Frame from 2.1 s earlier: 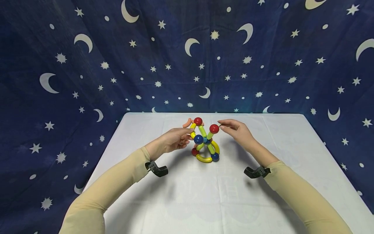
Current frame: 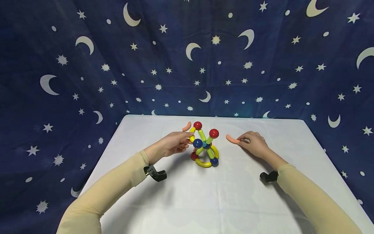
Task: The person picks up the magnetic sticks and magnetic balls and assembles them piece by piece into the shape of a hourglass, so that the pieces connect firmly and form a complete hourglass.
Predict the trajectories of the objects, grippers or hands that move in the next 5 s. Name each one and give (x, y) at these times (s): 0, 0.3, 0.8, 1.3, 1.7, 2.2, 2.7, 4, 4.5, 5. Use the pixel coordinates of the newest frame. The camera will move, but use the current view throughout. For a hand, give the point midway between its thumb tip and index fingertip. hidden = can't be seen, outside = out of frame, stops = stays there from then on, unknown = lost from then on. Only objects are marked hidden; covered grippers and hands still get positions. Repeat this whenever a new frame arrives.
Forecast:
curved orange magnetic stick: (232, 140) (241, 151) (241, 154) (241, 151) (245, 145) (250, 138) (250, 138) (249, 138) (248, 138) (242, 136)
right hand: (240, 142) (248, 153) (248, 156) (248, 153) (251, 149) (258, 145) (259, 143) (255, 138) (252, 139) (244, 136)

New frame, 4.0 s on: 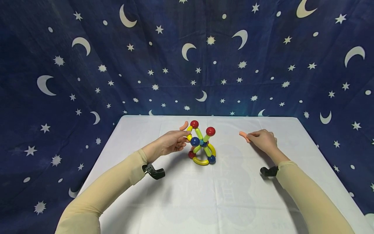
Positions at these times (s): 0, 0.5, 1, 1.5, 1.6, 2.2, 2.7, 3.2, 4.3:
curved orange magnetic stick: (245, 136) (244, 136) (238, 134) (219, 122) (216, 122) (208, 122) (206, 123) stops
right hand: (250, 136) (248, 136) (240, 134) (222, 122) (218, 122) (211, 123) (210, 123) stops

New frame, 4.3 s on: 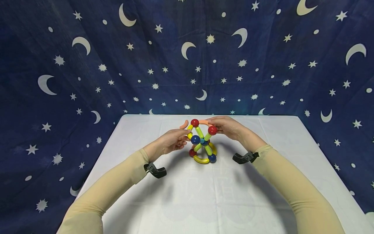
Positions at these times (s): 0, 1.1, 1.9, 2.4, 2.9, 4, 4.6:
magnetic stick-and-ball hourglass structure: (203, 142) (203, 141) (203, 141) (204, 141) (204, 142) (186, 142) (184, 143)
curved orange magnetic stick: (205, 122) (207, 122) (207, 122) (208, 123) (209, 122) (181, 123) (179, 123)
left hand: (193, 133) (194, 124) (198, 123) (198, 123) (198, 123) (175, 131) (173, 131)
right hand: (208, 123) (210, 123) (210, 123) (214, 124) (215, 154) (198, 143) (191, 129)

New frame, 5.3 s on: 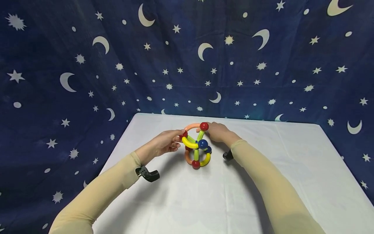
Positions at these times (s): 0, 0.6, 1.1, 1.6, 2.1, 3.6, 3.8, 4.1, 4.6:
curved orange magnetic stick: (198, 130) (238, 144) (249, 156) (249, 159) (249, 155) (246, 152) (243, 149) (236, 141) (223, 136)
right hand: (206, 131) (243, 145) (253, 156) (256, 159) (255, 157) (249, 152) (244, 149) (236, 142) (223, 137)

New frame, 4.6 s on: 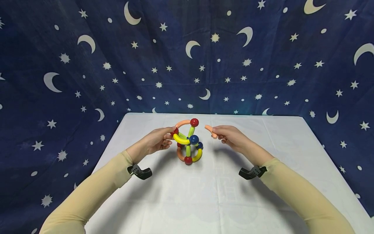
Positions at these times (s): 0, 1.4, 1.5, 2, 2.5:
curved orange magnetic stick: (212, 131) (203, 128) (202, 128) (201, 128) hidden
right hand: (213, 132) (204, 131) stops

